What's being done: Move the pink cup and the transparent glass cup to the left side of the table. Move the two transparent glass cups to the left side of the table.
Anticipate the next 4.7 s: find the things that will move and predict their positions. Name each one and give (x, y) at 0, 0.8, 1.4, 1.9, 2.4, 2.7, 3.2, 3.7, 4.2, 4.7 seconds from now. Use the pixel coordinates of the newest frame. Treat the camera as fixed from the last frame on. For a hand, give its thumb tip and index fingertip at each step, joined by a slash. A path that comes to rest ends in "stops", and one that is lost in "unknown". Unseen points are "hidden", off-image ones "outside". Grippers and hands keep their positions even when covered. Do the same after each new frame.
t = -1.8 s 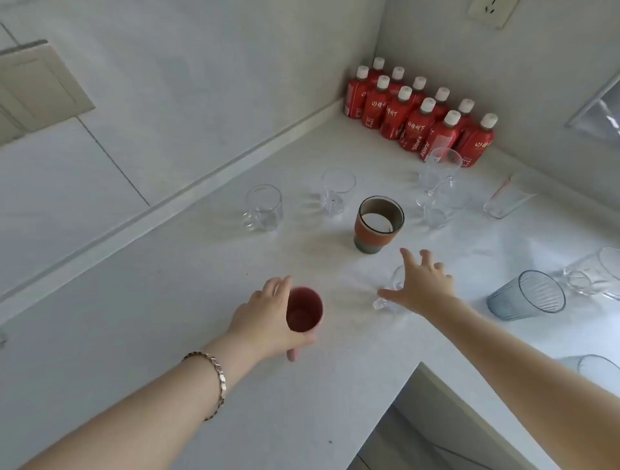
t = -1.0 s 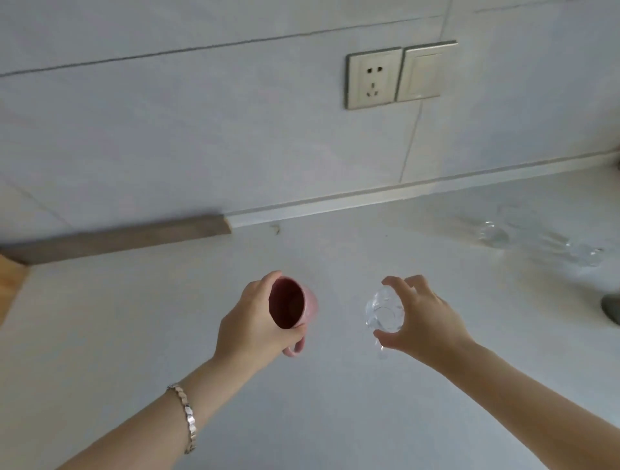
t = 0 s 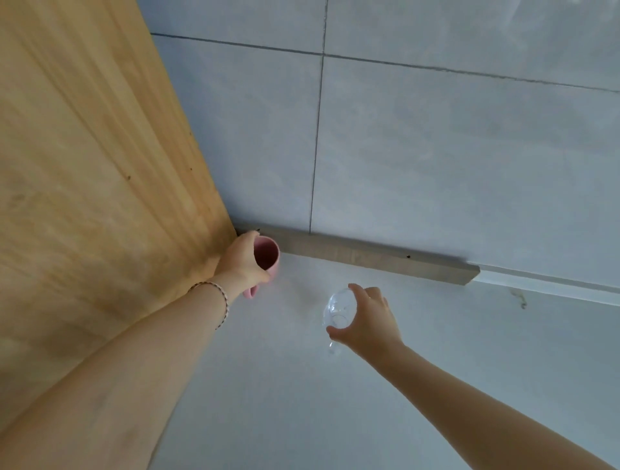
pink ceramic mug: (264, 258) (261, 248) (253, 252) stops
clear glass mug: (340, 310) (292, 255) stops
clear glass mug: outside outside outside outside outside outside outside outside (378, 351) (353, 263)
clear glass mug: outside outside outside outside outside outside outside outside (486, 395) (411, 316)
left hand: (265, 280)/(263, 240) (261, 265)/(262, 231) (421, 340)/(423, 346) outside outside outside outside outside (410, 380)/(373, 325) (369, 280)/(344, 252)
right hand: (326, 327)/(347, 281) (281, 268)/(311, 228) (498, 398)/(490, 379) outside outside outside outside outside (496, 445)/(489, 358) (400, 338)/(416, 286)

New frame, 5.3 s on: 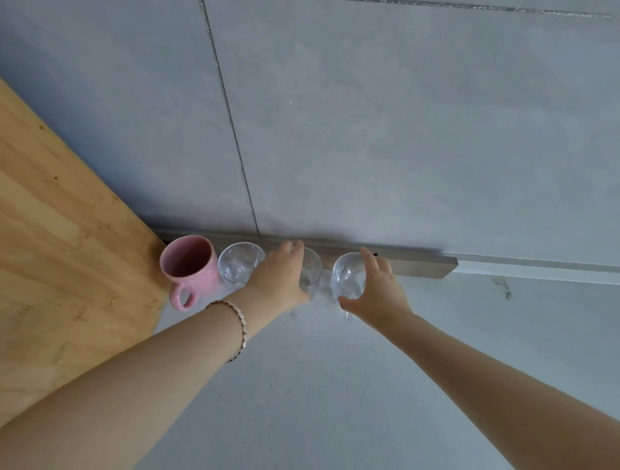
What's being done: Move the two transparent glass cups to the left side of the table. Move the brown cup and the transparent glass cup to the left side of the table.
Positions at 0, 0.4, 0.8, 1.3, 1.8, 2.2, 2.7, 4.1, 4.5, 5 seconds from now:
brown cup with orange band: outside outside outside outside outside outside outside (425, 286) (417, 280) (406, 283)
clear glass mug: outside outside outside outside outside outside outside (539, 371) (527, 360) (511, 423)
left hand: (307, 289)/(299, 238) (312, 288)/(300, 244) (450, 394)/(446, 391) outside outside outside outside (457, 311)/(417, 258) (439, 303)/(412, 243) (388, 429)/(365, 410)
right hand: (340, 298)/(360, 245) (347, 304)/(373, 261) (569, 459)/(551, 429) outside outside outside outside (543, 396)/(521, 323) (533, 386)/(505, 317) (516, 457)/(473, 365)

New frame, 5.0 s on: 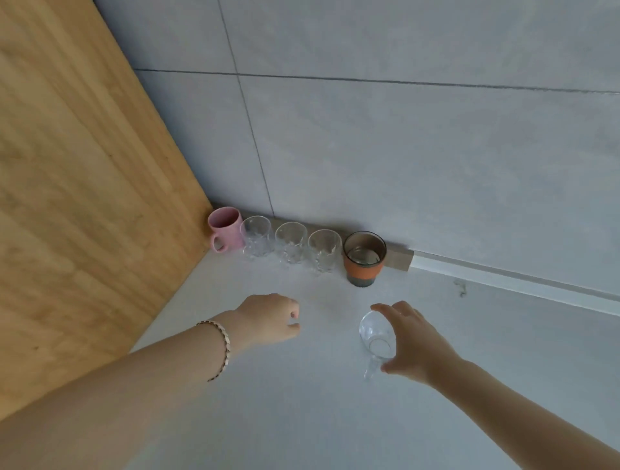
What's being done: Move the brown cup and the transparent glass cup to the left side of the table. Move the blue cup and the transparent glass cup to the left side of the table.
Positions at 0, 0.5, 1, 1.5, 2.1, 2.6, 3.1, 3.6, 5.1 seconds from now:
clear glass mug: (378, 336) (216, 293) (195, 264) stops
left hand: (298, 322)/(293, 317) (155, 324)/(151, 326) (164, 318)/(162, 322) (186, 312)/(186, 317) outside unknown
right hand: (378, 361)/(367, 300) (203, 316)/(219, 264) (185, 283)/(200, 243) (214, 303)/(226, 283) outside unknown

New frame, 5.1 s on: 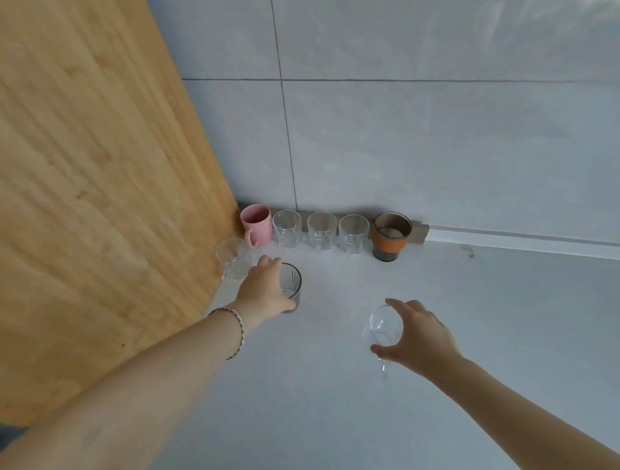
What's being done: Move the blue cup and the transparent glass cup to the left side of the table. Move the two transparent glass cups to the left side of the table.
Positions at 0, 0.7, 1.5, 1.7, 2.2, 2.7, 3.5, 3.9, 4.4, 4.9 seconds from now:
blue ribbed tumbler: (289, 285) (277, 259) (267, 259) stops
clear glass mug: (385, 329) (320, 267) (302, 262) stops
left hand: (294, 307)/(281, 269) (276, 269)/(271, 239) (300, 273)/(299, 264) (361, 301)/(360, 300) outside unknown
right hand: (369, 345)/(384, 294) (302, 271)/(320, 241) (352, 305)/(354, 293) (427, 338)/(425, 329) outside unknown

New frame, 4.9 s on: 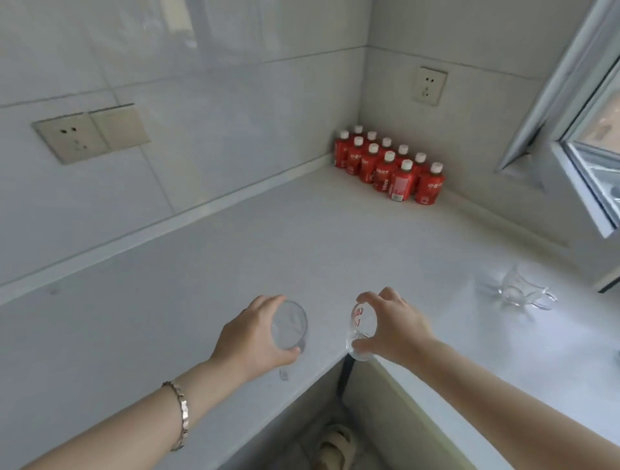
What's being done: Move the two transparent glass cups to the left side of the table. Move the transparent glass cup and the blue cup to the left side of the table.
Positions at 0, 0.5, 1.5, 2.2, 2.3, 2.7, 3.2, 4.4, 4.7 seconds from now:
clear glass mug: (288, 327) outside outside outside stops
clear glass with red print: (362, 330) (86, 455) outside outside stops
clear glass mug: (523, 289) (523, 289) (523, 289) (523, 289) (523, 289) (523, 289) (523, 289) (504, 302) (517, 307)
left hand: (303, 345)/(287, 289) outside outside outside outside (24, 406)/(32, 403) (339, 329)/(339, 331) (525, 308)/(514, 283) (548, 319)/(535, 280)
right hand: (352, 338)/(352, 294) outside/(55, 423) outside outside outside (106, 411)/(135, 390) (482, 395)/(481, 381) outside outside

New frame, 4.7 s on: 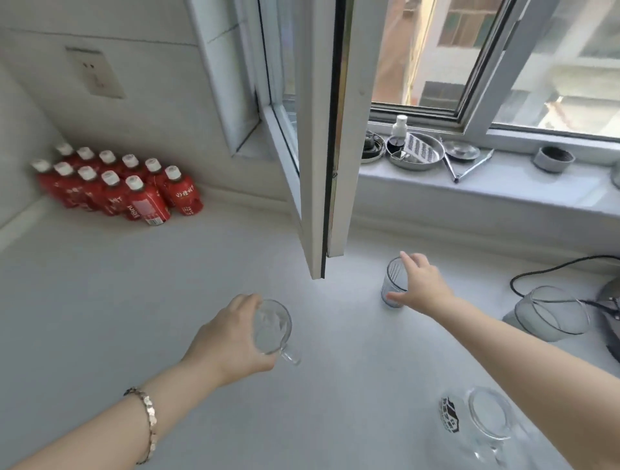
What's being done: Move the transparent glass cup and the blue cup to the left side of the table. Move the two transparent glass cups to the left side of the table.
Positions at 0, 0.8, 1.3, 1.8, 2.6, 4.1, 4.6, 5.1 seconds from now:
blue ribbed tumbler: (397, 282) outside hidden hidden hidden hidden hidden hidden
left hand: (280, 348)/(266, 298) outside unknown
right hand: (387, 293)/(403, 251) outside unknown

